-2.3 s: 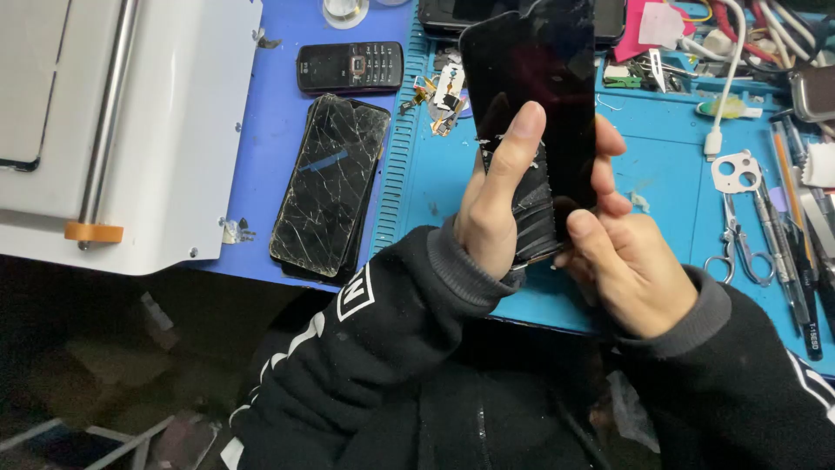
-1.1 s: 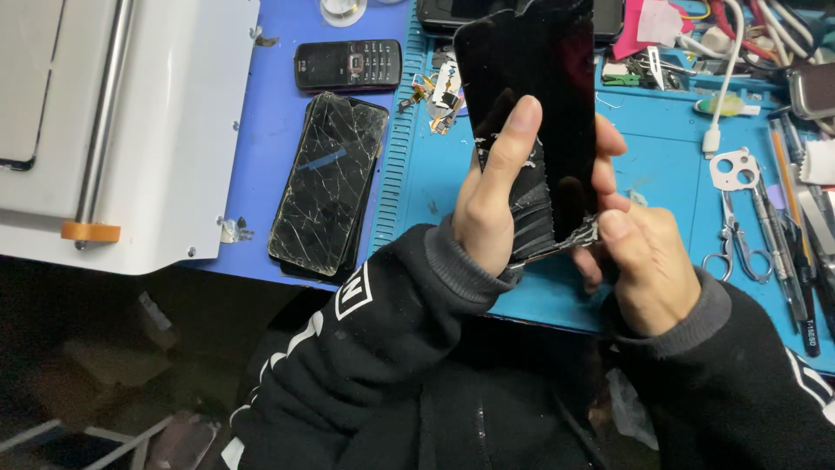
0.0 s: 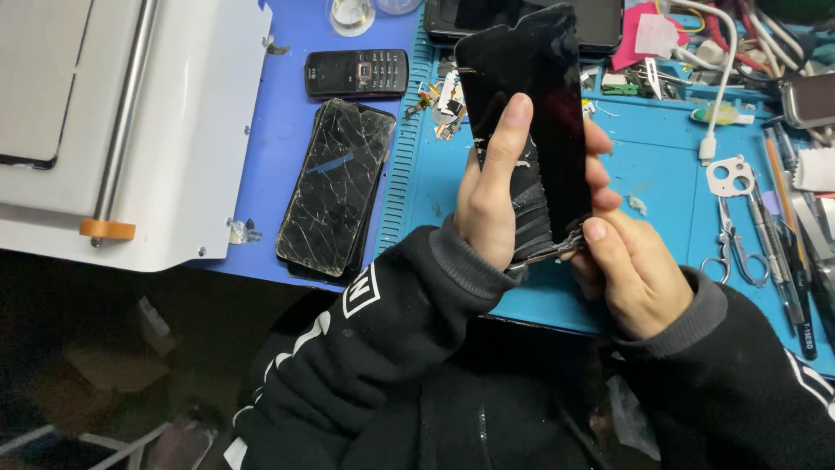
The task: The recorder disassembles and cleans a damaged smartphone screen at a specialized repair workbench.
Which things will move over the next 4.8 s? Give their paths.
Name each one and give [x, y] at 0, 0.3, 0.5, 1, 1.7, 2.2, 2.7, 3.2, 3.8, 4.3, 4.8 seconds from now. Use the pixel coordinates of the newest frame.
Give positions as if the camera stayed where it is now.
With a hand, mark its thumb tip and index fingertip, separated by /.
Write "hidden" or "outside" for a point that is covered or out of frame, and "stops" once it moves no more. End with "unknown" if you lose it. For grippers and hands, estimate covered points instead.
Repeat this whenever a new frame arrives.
black smartphone display panel: [528, 133] [534, 132] [525, 130] [529, 129] [527, 130] [524, 130] [513, 130] stops
left hand: [508, 100]/[592, 152] [522, 108]/[596, 158] [499, 94]/[594, 150] [513, 105]/[596, 152] [515, 108]/[594, 160] [504, 103]/[592, 156] [487, 96]/[580, 140] [487, 94]/[581, 129] [495, 97]/[584, 144] stops
right hand: [593, 224]/[578, 258] [611, 205]/[579, 254] [591, 216]/[582, 251] [590, 210]/[575, 234] [596, 211]/[581, 246] [612, 227]/[591, 248] [593, 227]/[570, 249] [590, 220]/[569, 242] [585, 228]/[568, 250] [584, 222]/[575, 250] [610, 223]/[572, 243]

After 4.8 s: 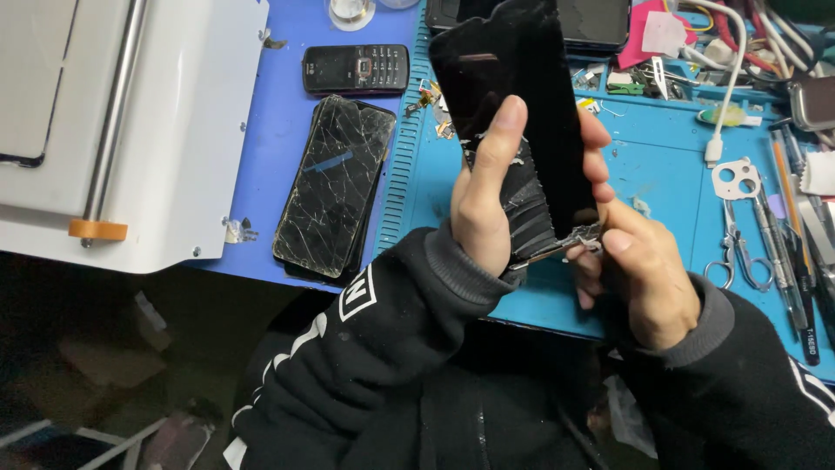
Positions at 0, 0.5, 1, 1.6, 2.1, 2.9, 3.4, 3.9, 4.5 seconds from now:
left hand: [500, 103]/[589, 151] [498, 99]/[588, 135] [513, 99]/[590, 147] [513, 99]/[580, 147] [524, 103]/[587, 152] [527, 100]/[590, 152] [511, 110]/[588, 156] [531, 119]/[590, 161] [522, 113]/[590, 159]
right hand: [614, 225]/[574, 245] [588, 237]/[561, 209] [582, 239]/[556, 212] [574, 238]/[548, 213] [562, 244]/[550, 219] [564, 254]/[548, 216] [558, 253]/[559, 186] [562, 235]/[551, 237] [564, 239]/[554, 246]

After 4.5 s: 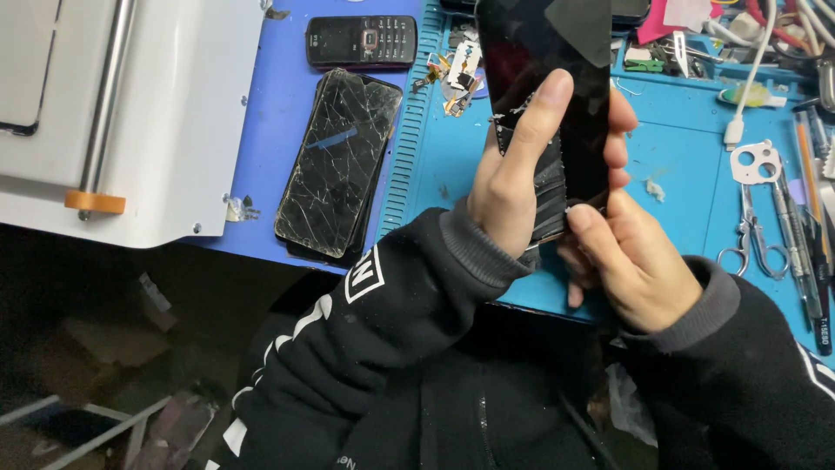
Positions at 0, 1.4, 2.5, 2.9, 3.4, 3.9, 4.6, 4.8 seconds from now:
black smartphone display panel: [548, 108] [540, 109] [543, 108] [533, 105] [528, 102] [550, 104] [547, 105] [541, 102]
left hand: [546, 80]/[615, 133] [544, 78]/[610, 130] [551, 81]/[614, 133] [533, 70]/[607, 120] [536, 69]/[605, 116] [563, 79]/[617, 128] [555, 73]/[610, 128] [546, 68]/[613, 114]
right hand: [578, 219]/[568, 228] [576, 221]/[568, 231] [581, 241]/[562, 228] [561, 247]/[552, 218] [558, 252]/[552, 210] [580, 223]/[580, 239] [579, 220]/[574, 237] [590, 227]/[570, 236]

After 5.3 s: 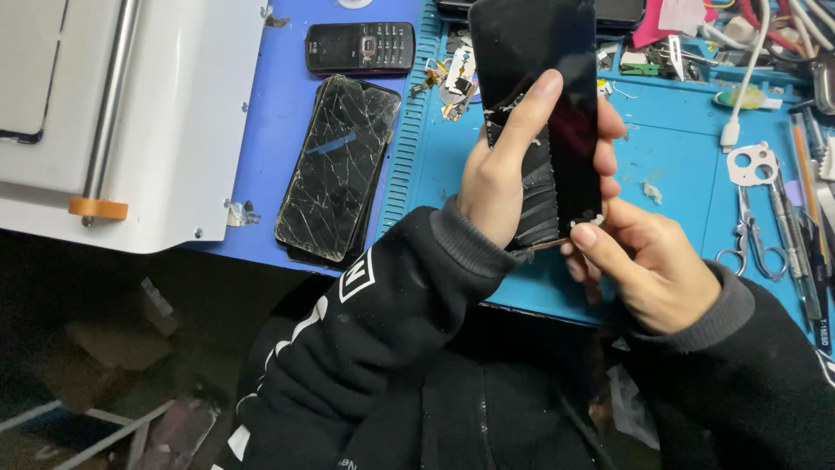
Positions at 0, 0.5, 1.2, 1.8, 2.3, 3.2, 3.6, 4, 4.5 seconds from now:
black smartphone display panel: [539, 115] [543, 105] [546, 109] [551, 113] [551, 109] [553, 110] stops
left hand: [539, 78]/[609, 127] [539, 67]/[607, 124] [543, 73]/[611, 132] [550, 79]/[613, 139] [546, 73]/[614, 135] [544, 70]/[615, 135] [547, 69]/[621, 137] stops
right hand: [580, 232]/[570, 250] [573, 233]/[579, 255] [577, 235]/[574, 261] [577, 240]/[575, 272] [575, 237]/[588, 269] [595, 235]/[596, 271] [602, 240]/[603, 274] [588, 239]/[587, 272] [586, 236]/[586, 273]

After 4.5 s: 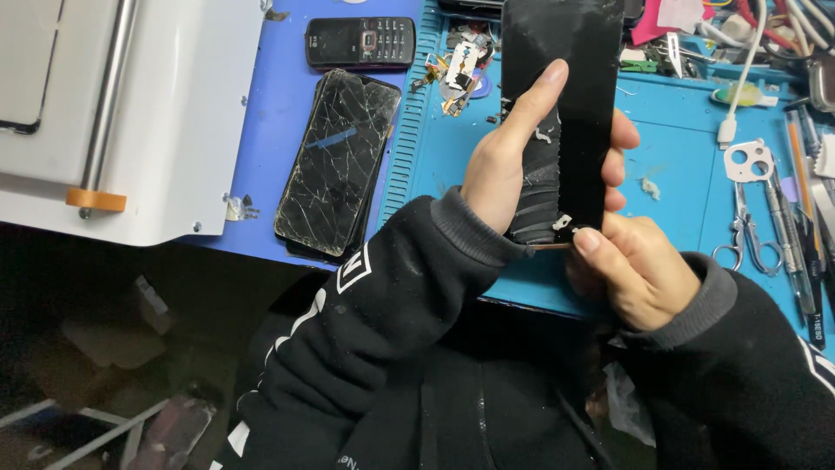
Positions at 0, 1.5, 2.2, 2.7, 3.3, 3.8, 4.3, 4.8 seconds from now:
black smartphone display panel: [558, 111] [563, 125] [562, 125] [562, 125] [563, 127] [565, 129] [572, 124] [561, 113]
left hand: [549, 68]/[623, 136] [555, 57]/[628, 136] [556, 53]/[631, 136] [554, 61]/[626, 139] [559, 63]/[627, 143] [558, 59]/[627, 144] [569, 59]/[633, 142] [548, 64]/[619, 139]
right hand: [586, 234]/[585, 271] [570, 235]/[565, 260] [585, 235]/[589, 270] [567, 236]/[576, 266] [579, 236]/[586, 271] [605, 242]/[584, 260] [590, 239]/[586, 277] [578, 237]/[585, 273]

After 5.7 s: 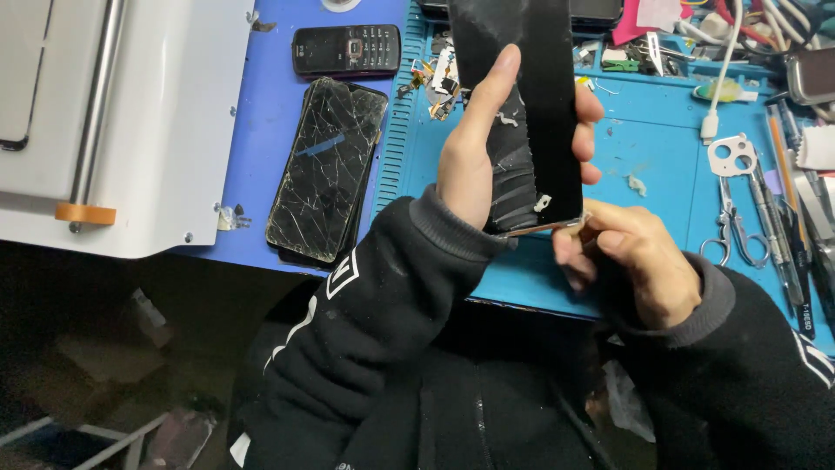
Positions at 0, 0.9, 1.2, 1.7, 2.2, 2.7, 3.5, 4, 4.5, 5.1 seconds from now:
black smartphone display panel: [519, 102] [511, 108] [510, 105] [513, 107] [515, 105] [509, 111] [503, 112] [506, 114] [516, 108] [516, 107]
left hand: [501, 55]/[589, 112] [504, 72]/[580, 113] [496, 63]/[582, 98] [499, 61]/[578, 107] [500, 61]/[582, 106] [497, 69]/[578, 109] [487, 71]/[572, 105] [490, 74]/[573, 109] [516, 82]/[581, 111] [515, 78]/[580, 117]
right hand: [605, 230]/[564, 252] [597, 190]/[581, 226] [595, 204]/[576, 230] [581, 212]/[565, 240] [592, 199]/[567, 232] [597, 197]/[571, 226] [586, 214]/[564, 231] [585, 214]/[570, 232] [593, 194]/[569, 226] [560, 212]/[562, 231]

